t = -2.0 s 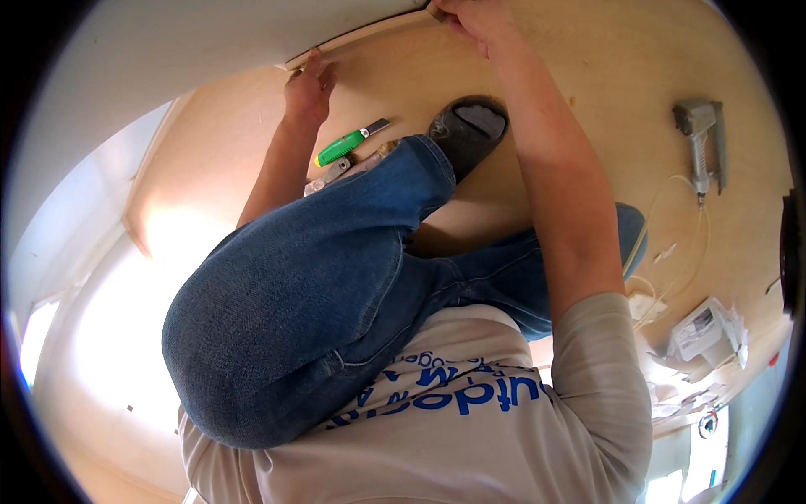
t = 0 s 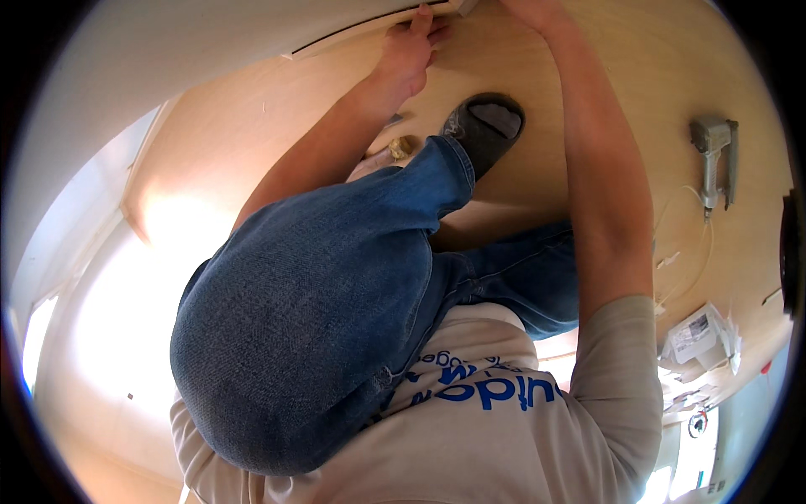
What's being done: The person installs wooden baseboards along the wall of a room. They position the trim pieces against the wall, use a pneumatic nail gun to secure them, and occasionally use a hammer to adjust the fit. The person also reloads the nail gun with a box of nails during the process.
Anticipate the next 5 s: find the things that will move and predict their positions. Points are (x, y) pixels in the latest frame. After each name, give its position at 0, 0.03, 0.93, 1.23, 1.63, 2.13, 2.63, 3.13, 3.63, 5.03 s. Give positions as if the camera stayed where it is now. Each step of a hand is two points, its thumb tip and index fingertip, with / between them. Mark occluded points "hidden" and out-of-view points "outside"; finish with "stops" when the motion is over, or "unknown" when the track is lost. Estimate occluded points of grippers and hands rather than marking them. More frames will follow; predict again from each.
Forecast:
long wooden baseboard piece: (371, 25) (369, 26) (367, 32) (367, 32) (367, 32) (376, 30) (375, 31) (383, 24) (393, 20) (412, 17)
short wooden baseboard piece: (466, 6) (463, 6) outside outside outside hidden hidden hidden hidden hidden
left hand: (425, 7)/(446, 18) (425, 7)/(446, 18) (386, 70)/(375, 61) (378, 125)/(363, 97) (326, 98)/(318, 89) (368, 30)/(360, 36) (370, 29)/(356, 43) (368, 23)/(355, 37) (371, 22)/(363, 37) (397, 13)/(376, 37)
right hand: outside outside (459, 14)/outside (473, 12)/outside (488, 15)/outside outside outside outside/(505, 3) outside/(509, 1) outside/(497, 2)

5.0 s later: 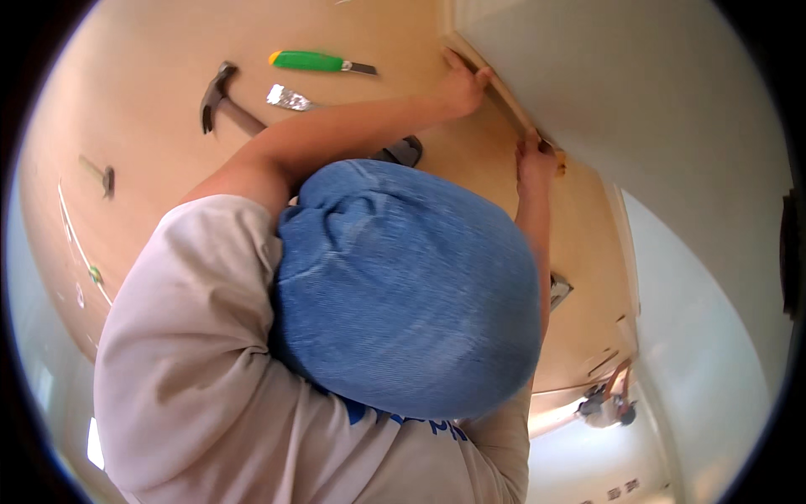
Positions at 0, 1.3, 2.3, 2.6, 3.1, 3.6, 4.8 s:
long wooden baseboard piece: (501, 94) (499, 89) (494, 86) (495, 86) (498, 85) (495, 84) (493, 80)
silver pneumatic nail gun: (558, 290) (540, 277) (507, 176) (504, 174) (491, 191) (488, 191) hidden
left hand: (490, 74)/(444, 54) (493, 77)/(460, 51) (490, 80)/(446, 48) (489, 76)/(460, 54) (497, 86)/(483, 61) (446, 71)/(427, 40) (445, 69)/(440, 27)
right hand: (532, 127)/(528, 134) (530, 274)/(554, 276) (491, 195)/(503, 177) (481, 197)/(503, 178) (475, 213)/(494, 185) (466, 225)/(472, 203) (538, 133)/(537, 136)

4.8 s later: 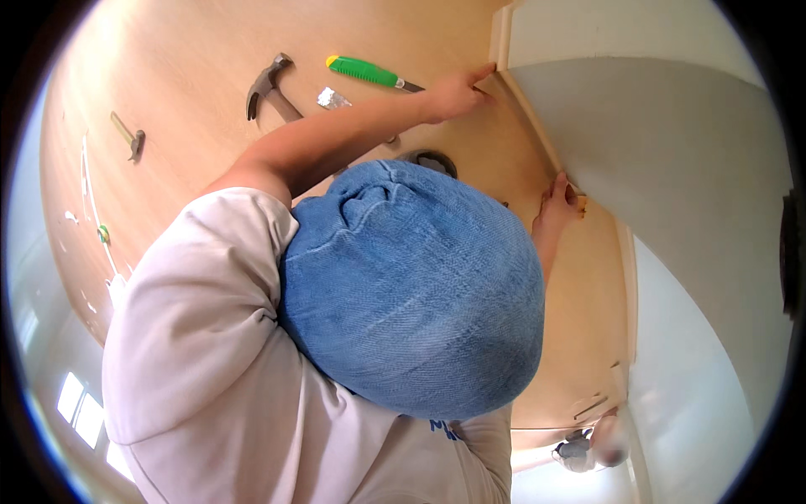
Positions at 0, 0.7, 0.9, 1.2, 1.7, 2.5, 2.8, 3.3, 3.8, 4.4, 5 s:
silver pneumatic nail gun: hidden hidden hidden (490, 236) (484, 183) stops
large claw hammer: (278, 98) (278, 98) (278, 98) (281, 100) (353, 43) (445, 125) (453, 92) (441, 100) (450, 158) stops
left hand: (488, 102)/(487, 62) (438, 54)/(454, 39) (318, 66)/(318, 66) (304, 106)/(273, 103) (343, 80)/(346, 40) (509, 52)/(494, 60) (507, 55)/(492, 56) (510, 48)/(492, 52) (504, 48)/(493, 49) (510, 92)/(489, 53) (511, 88)/(491, 54)
right hand: (562, 174)/(561, 177) (491, 232)/(518, 224) (466, 258)/(492, 245) (468, 247)/(488, 234) (463, 187)/(490, 164) (434, 141)/(447, 134) (441, 100)/(455, 99) (431, 108)/(442, 110) (471, 160)/(482, 163) (553, 175)/(557, 180) (552, 177)/(557, 191)

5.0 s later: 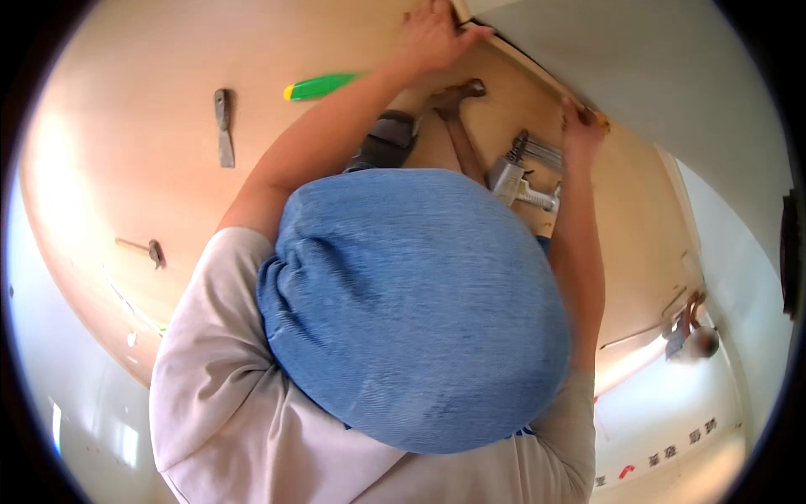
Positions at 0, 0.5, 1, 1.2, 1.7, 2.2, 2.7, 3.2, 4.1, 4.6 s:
long wooden baseboard piece: (529, 66) (525, 63) (523, 58) (522, 57) (518, 59) (516, 54) (518, 56) (519, 54) (520, 47) (529, 52)
large claw hammer: (457, 123) (457, 123) (457, 123) (457, 123) (457, 123) (457, 123) (457, 123) (457, 123) (457, 123) (458, 94)
left hand: (485, 30)/(446, 3) (472, 39)/(447, 12) (472, 37)/(450, 18) (470, 35)/(451, 16) (468, 35)/(448, 19) (457, 34)/(446, 20) (453, 32)/(442, 14) (454, 29)/(447, 10) (462, 23)/(448, 12) (481, 132)/(478, 130)
right hand: (564, 100)/(574, 110) (565, 102)/(579, 116) (567, 101)/(578, 112) (567, 101)/(579, 115) (532, 103)/(565, 90) (492, 66)/(500, 38) (492, 71)/(497, 39) (493, 70)/(497, 37) stops

